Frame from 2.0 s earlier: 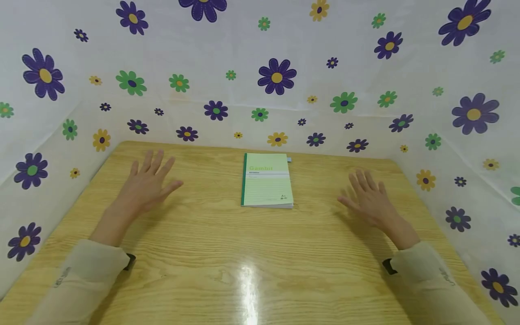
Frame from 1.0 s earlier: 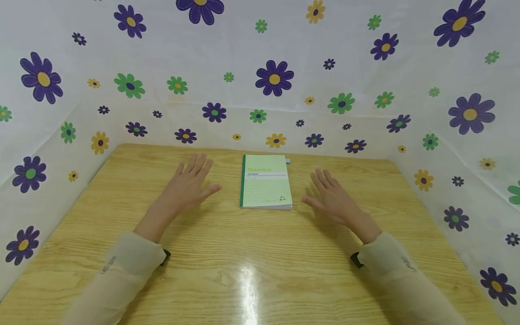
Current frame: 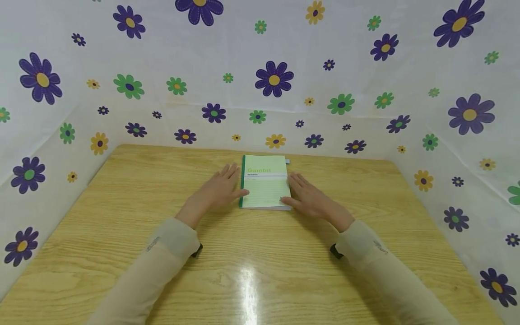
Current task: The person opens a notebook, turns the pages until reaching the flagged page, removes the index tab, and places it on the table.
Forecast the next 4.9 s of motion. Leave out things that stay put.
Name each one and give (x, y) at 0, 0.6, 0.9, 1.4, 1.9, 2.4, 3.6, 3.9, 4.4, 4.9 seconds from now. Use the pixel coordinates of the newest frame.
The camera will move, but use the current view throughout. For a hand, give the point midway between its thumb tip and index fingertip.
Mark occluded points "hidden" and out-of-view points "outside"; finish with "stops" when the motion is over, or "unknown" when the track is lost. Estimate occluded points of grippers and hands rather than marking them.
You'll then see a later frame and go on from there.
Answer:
light green notebook: (265, 181) (265, 182) (265, 183) (265, 184) (264, 191) (264, 199) (263, 217) (263, 221) (264, 226) (264, 232)
right hand: (287, 186) (284, 190) (283, 192) (283, 194) (283, 201) (283, 211) (284, 231) (285, 235) (286, 242) (286, 248)

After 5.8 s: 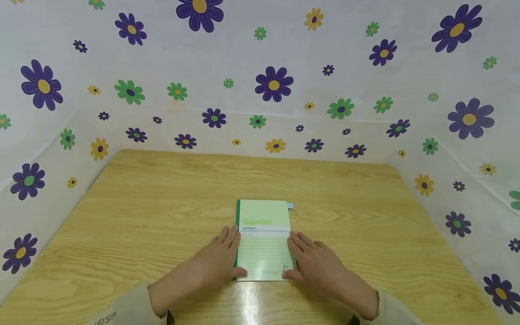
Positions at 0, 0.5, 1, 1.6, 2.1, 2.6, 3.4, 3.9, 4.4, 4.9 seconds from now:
light green notebook: (264, 238) (264, 239) (265, 238) (265, 238) (265, 238) (264, 238) (262, 239) (262, 239) (259, 239) (250, 236)
right hand: (287, 254) (286, 254) (288, 250) (288, 250) (290, 243) (285, 238) (276, 220) (270, 218) (275, 219) (279, 236)

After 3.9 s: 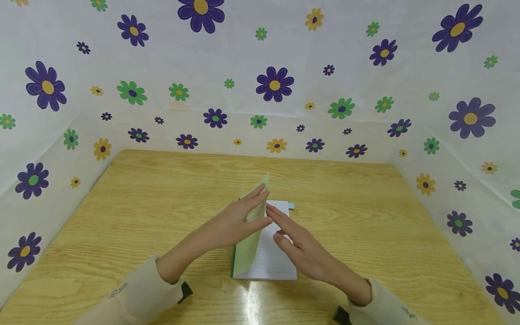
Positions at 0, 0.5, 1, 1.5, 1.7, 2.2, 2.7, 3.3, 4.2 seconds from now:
light green notebook: (263, 238) (260, 238) (251, 235) (241, 235) (238, 236) (244, 238) (247, 237) stops
left hand: (271, 203) (252, 199) (225, 199) (204, 209) (198, 215) (202, 227) (206, 232) (207, 237) (208, 236)
right hand: (271, 217) (275, 219) (280, 235) (281, 243) (282, 245) (290, 246) (293, 247) stops

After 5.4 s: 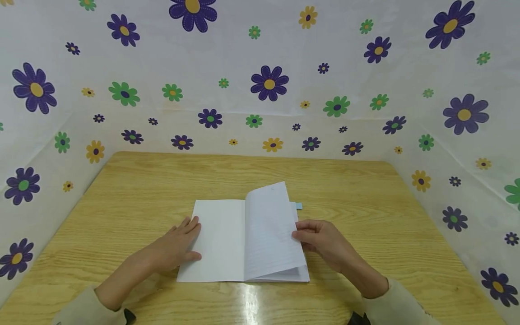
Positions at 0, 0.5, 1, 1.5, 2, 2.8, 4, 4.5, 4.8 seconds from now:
right hand: (292, 230) (277, 226) (271, 227) (266, 224) (258, 224) (273, 226) (283, 243) stops

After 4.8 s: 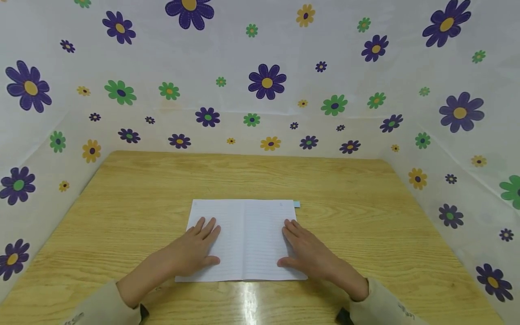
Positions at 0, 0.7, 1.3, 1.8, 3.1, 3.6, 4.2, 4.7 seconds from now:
right hand: (282, 242) (285, 240) (289, 244) (290, 244) (288, 229) (288, 228) (279, 235) (269, 229)

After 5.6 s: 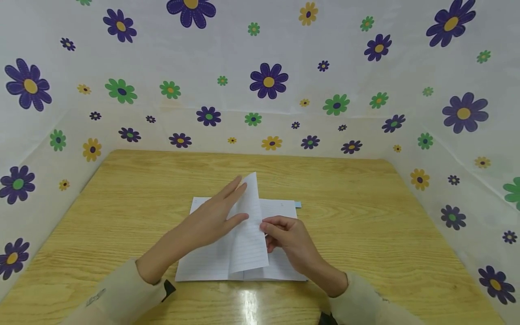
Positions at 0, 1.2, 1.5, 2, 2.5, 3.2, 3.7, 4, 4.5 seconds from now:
left hand: (248, 199) (249, 208) (238, 211) (219, 220) (212, 229) (224, 243) (212, 245) unknown
right hand: (261, 224) (262, 227) (272, 233) (282, 236) (278, 239) (283, 245) (289, 246) stops

